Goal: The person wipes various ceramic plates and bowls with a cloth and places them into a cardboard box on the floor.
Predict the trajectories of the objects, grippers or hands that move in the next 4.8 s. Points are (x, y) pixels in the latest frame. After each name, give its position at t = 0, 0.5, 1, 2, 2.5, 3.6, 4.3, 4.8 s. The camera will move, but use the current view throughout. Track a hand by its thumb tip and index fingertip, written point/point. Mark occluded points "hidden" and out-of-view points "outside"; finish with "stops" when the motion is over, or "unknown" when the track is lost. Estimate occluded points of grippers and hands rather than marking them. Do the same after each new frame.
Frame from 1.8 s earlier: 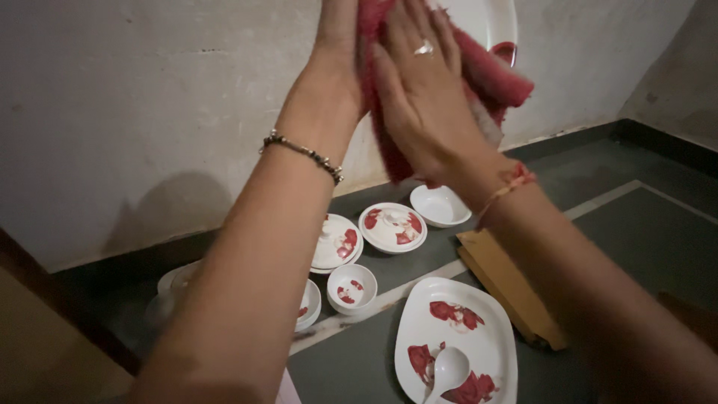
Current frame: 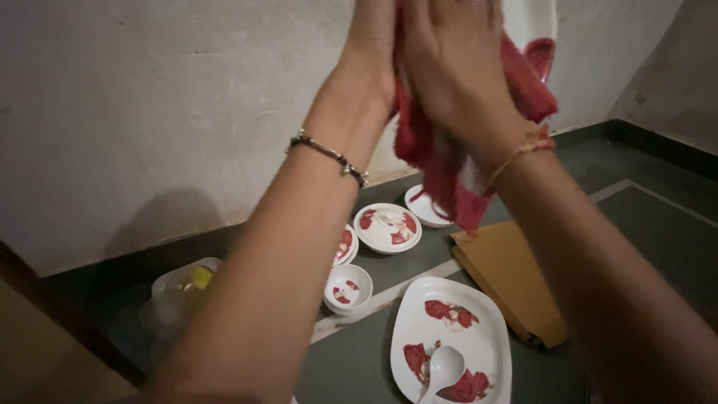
white plate with red floral print: (522, 22) (460, 15) (404, 19) (488, 67) (470, 34) (542, 11) (460, 43) (447, 33)
red and beige checked cloth: (466, 129) (437, 105) (432, 108) (494, 97) (489, 99) (472, 114) (489, 95) (493, 120)
right hand: outside/(414, 5) (380, 50)/(374, 8) (447, 80)/(441, 45) (467, 16)/outside (530, 7)/outside outside outside/(525, 8) (546, 47)/(513, 56)

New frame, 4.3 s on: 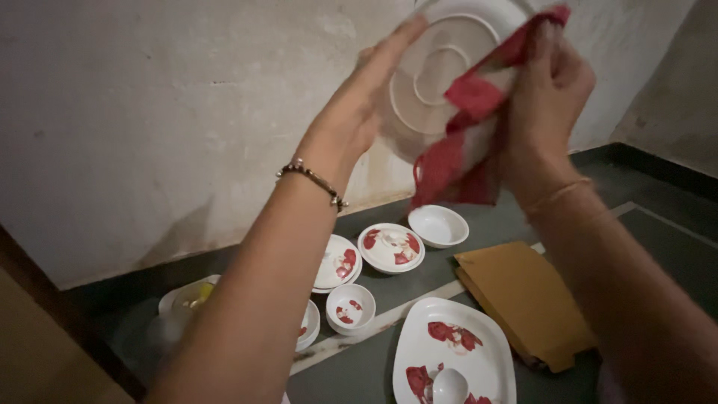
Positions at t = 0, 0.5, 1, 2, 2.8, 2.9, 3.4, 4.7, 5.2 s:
white plate with red floral print: (454, 76) (442, 66) (383, 40) hidden hidden hidden (412, 56) (437, 41) (485, 54)
red and beige checked cloth: (482, 123) (489, 145) (430, 115) (433, 132) (429, 134) (453, 133) (434, 134) (432, 138) (436, 144)
left hand: (412, 23)/(396, 34) outside outside (437, 2)/(480, 32) outside/(502, 46) (479, 5)/(515, 45) outside (429, 7)/(483, 28) (392, 4)/(460, 39)
right hand: (541, 30)/(513, 46) (537, 79)/(506, 86) (458, 36)/(442, 58) (470, 23)/(457, 19) (460, 54)/(493, 13) (504, 42)/(500, 21) (462, 85)/(479, 38) (462, 54)/(460, 38) (423, 78)/(429, 28)

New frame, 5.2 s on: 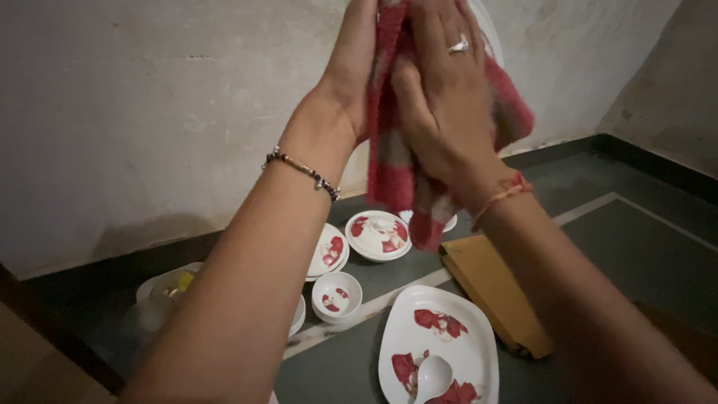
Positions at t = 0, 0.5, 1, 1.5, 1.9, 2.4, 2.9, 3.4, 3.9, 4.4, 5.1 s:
white plate with red floral print: (485, 34) (441, 96) (422, 22) (458, 32) (412, 32) (433, 74) (429, 66) (426, 59) (423, 52) (421, 32) (404, 81)
red and beige checked cloth: (432, 129) (467, 124) (431, 123) (452, 118) (441, 129) (459, 125) (437, 130) (432, 130) (439, 124) (438, 120) (432, 137)
left hand: outside/(458, 17) outside/(525, 29) outside/(483, 26) outside/(517, 19) outside/(477, 21) outside/(525, 31) outside outside outside/(493, 5) outside/(489, 12) outside/(480, 25)
right hand: (420, 56)/(427, 1) (524, 13)/(506, 11) (455, 38)/outside (506, 15)/outside (460, 35)/(459, 20) (498, 22)/(492, 24) (482, 37)/(490, 8) (476, 25)/outside (503, 17)/outside (463, 22)/outside (447, 41)/(456, 9)

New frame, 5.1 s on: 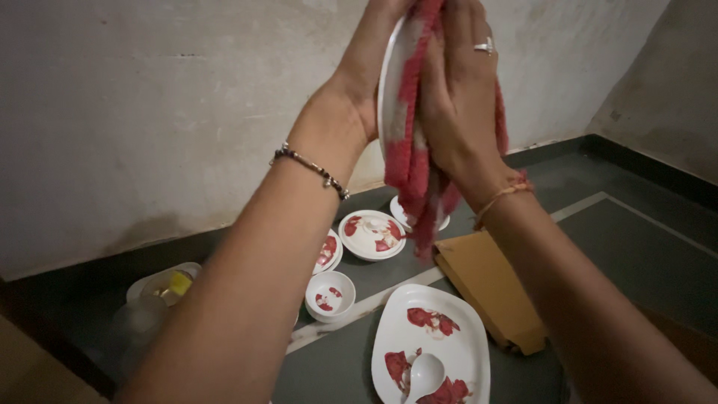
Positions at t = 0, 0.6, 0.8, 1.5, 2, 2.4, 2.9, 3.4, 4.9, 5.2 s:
white plate with red floral print: (395, 79) (427, 74) (408, 38) (429, 48) (407, 13) outside (381, 12) (429, 40) (408, 31) (437, 49)
red and beige checked cloth: (424, 135) (445, 130) (417, 123) (439, 133) (389, 140) (422, 122) (401, 128) (454, 110) (393, 142) (451, 153)
left hand: outside/(471, 22) outside/(504, 26) outside/(469, 17) outside/(494, 9) outside outside outside outside outside outside
right hand: (438, 38)/(447, 6) (520, 28)/(484, 25) (475, 21)/(485, 0) (487, 36)/(501, 22) (438, 56)/(399, 75) (454, 28)/(449, 19) (415, 99)/(427, 34) (488, 38)/(503, 7) (454, 68)/(447, 66) (511, 72)/(479, 80)

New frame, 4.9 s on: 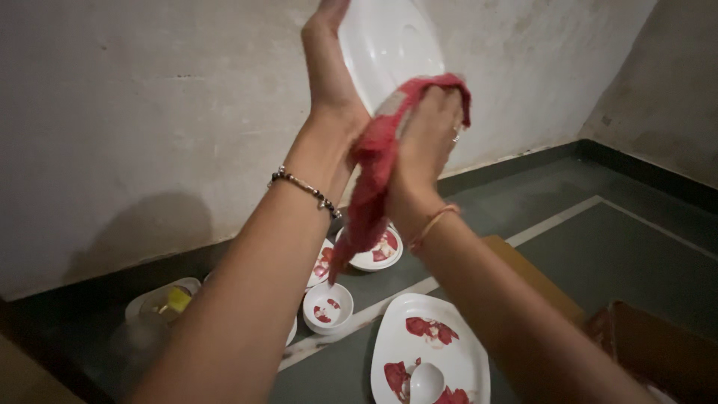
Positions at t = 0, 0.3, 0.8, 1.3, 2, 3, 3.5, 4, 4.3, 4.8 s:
white plate with red floral print: (393, 54) (420, 71) (416, 96) (362, 34) (431, 89) (420, 114) (404, 110) (375, 91) (404, 85) (371, 64)
red and beige checked cloth: (384, 157) (441, 167) (446, 127) (394, 119) (462, 151) (464, 173) (449, 154) (353, 193) (396, 165) (378, 178)
left hand: outside outside outside/(470, 24) outside outside/(460, 13) (405, 15)/(448, 51) (382, 52)/(360, 81) (341, 17)/(367, 50) (388, 8)/(418, 41) outside/(365, 14)
right hand: (439, 87)/(434, 84) (495, 88)/(465, 97) (465, 35)/(481, 8) (383, 120)/(382, 52) (513, 62)/(495, 67) (509, 63)/(482, 80) (472, 68)/(457, 91) (357, 121)/(352, 102) (381, 112)/(381, 66) (382, 139)/(378, 108)

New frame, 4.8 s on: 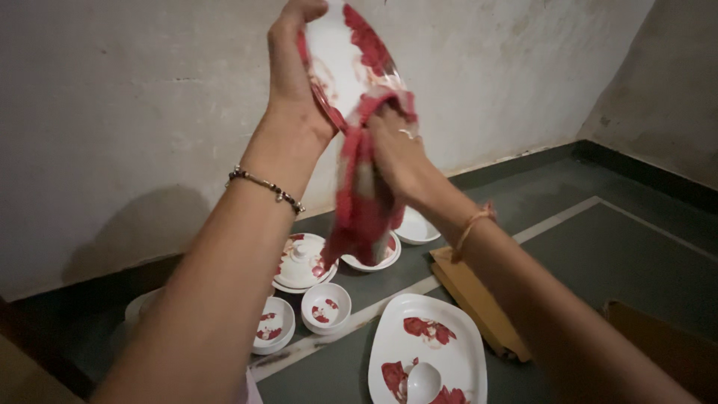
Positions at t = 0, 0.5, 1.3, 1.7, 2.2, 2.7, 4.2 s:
white plate with red floral print: (353, 67) (374, 78) (403, 92) (378, 67) (349, 80) (511, 157) outside
red and beige checked cloth: (368, 180) (408, 163) (431, 165) (407, 173) (398, 190) (523, 240) outside
left hand: (323, 2)/(346, 19) (395, 30)/(421, 36) (372, 13)/(398, 31) (323, 3)/(353, 6) (304, 53)/(286, 44) (469, 132)/(457, 138) (633, 307)/(606, 286)
right hand: (370, 141)/(367, 111) (394, 97)/(392, 64) (466, 76)/(475, 83) (445, 91)/(444, 107) (408, 107)/(389, 123) (553, 190)/(535, 191) outside

